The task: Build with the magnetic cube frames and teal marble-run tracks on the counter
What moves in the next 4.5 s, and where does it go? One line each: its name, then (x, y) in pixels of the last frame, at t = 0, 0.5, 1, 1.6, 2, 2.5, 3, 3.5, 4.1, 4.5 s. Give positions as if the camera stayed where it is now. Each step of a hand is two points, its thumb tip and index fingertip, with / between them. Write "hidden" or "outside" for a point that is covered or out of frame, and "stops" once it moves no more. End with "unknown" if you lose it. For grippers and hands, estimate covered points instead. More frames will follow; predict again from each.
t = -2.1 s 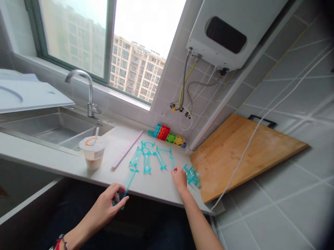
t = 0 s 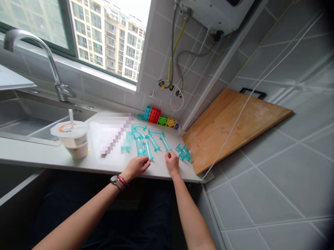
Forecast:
straight teal track: (182, 152) (183, 151) (180, 149) (151, 155) (151, 155) (148, 153) stops
curved teal track: (185, 155) (185, 155) (185, 155) (185, 155) (185, 155) (178, 146) (173, 139) stops
left hand: (150, 161)/(145, 168) (150, 160)/(144, 167) (150, 160)/(144, 167) (150, 158)/(147, 156) (149, 158)/(143, 163) (145, 155)/(139, 161) (145, 155)/(139, 160) (146, 146)/(139, 150) (143, 133)/(142, 130) (152, 123)/(145, 125)
right hand: (168, 154)/(166, 155) (175, 154)/(177, 151) (179, 154)/(180, 148) (157, 163)/(157, 156) (157, 161)/(155, 157) (175, 146)/(175, 142) (172, 139)/(173, 138) (175, 142)/(173, 141) (173, 143)/(171, 141) (172, 143)/(170, 141)

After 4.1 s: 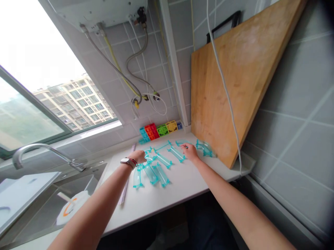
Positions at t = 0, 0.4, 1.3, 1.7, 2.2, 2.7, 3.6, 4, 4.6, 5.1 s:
curved teal track: (206, 149) (206, 149) (197, 145) (196, 148) (151, 180) (166, 152) (162, 166) (158, 174) (157, 148) (161, 149)
left hand: (148, 159)/(147, 155) (147, 145)/(143, 150) (156, 186)/(151, 197) (155, 186)/(151, 197) (152, 186)/(152, 183) (146, 185)/(146, 194) (149, 186)/(149, 197) (149, 188)/(150, 199) (147, 186)/(153, 192) (148, 185)/(154, 191)
right hand: (183, 147)/(180, 147) (182, 147)/(179, 147) (196, 146)/(196, 144) (199, 147)/(196, 147) (154, 183)/(153, 182) (169, 151)/(166, 154) (161, 173)/(161, 168) (153, 191)/(153, 180) (159, 152)/(157, 146) (161, 147)/(161, 143)

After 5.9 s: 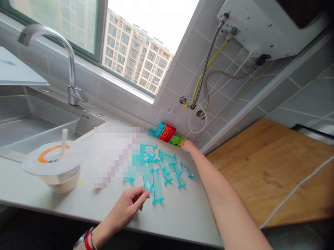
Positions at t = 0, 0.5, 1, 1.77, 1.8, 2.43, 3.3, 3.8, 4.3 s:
blue cube frame: (190, 149) (190, 149) (190, 149) (189, 152) (189, 152) (190, 157) (194, 167) stops
yellow cube frame: (182, 143) (182, 143) (182, 143) (182, 143) (182, 143) (182, 143) (182, 146) (183, 148) (186, 152)
right hand: (181, 146)/(182, 143) (183, 141)/(184, 139) (188, 146)/(189, 144) (186, 151)/(188, 151) (186, 151)/(188, 151) (187, 162)/(188, 161) unknown

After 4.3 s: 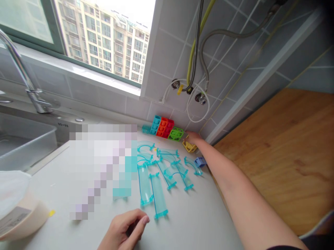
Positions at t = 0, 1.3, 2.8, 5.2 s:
yellow cube frame: hidden outside (118, 217) (109, 217)
yellow cube frame: hidden outside (90, 203) (141, 136)
yellow cube frame: (189, 145) outside (81, 239) (188, 151)
left hand: (148, 219)/(147, 231) outside (104, 240)/(87, 201) (199, 146)/(195, 140)
right hand: (185, 138)/(187, 134) (218, 221)/(212, 214) (121, 234)/(127, 208) (118, 233)/(119, 217)

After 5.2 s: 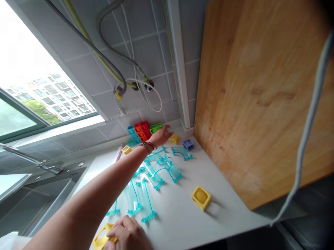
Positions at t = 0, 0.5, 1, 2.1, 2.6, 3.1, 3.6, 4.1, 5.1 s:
yellow cube frame: (104, 237) (101, 244) outside stops
green cube frame: (157, 128) (157, 128) (157, 128) (157, 128) (157, 128) (155, 134) (157, 135) (156, 134) (46, 216)
left hand: (174, 133)/(172, 128) outside/(95, 229) outside outside (99, 239)/(110, 240) (110, 222)/(117, 227) (110, 224)/(117, 227) (104, 224)/(115, 218) (78, 234)/(102, 203)
right hand: (109, 249)/(106, 236) (109, 241)/(109, 238) outside unknown

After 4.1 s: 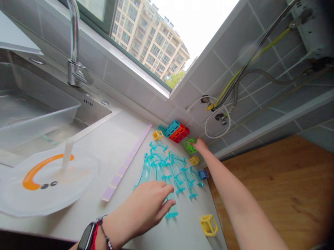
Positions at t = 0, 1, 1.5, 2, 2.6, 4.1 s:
green cube frame: (190, 146) (212, 182) (217, 169) (202, 155) (199, 157) (199, 157)
green cube frame: hidden (193, 176) (179, 183) (170, 174) (167, 170) (162, 132)
green cube frame: hidden (195, 205) (184, 211) (179, 198) (177, 191) (178, 202)
green cube frame: hidden (176, 200) (167, 203) (164, 195) (162, 190) (165, 196)
left hand: (174, 203)/(171, 201) (192, 208)/(183, 185) (181, 189)/(174, 174) (174, 176)/(174, 176) (169, 170)/(170, 172) (178, 186)/(176, 184)
right hand: (190, 143)/(193, 141) (212, 187)/(208, 178) (219, 169)/(213, 163) (203, 152)/(204, 151) (204, 150)/(211, 147) (166, 130)/(171, 127)

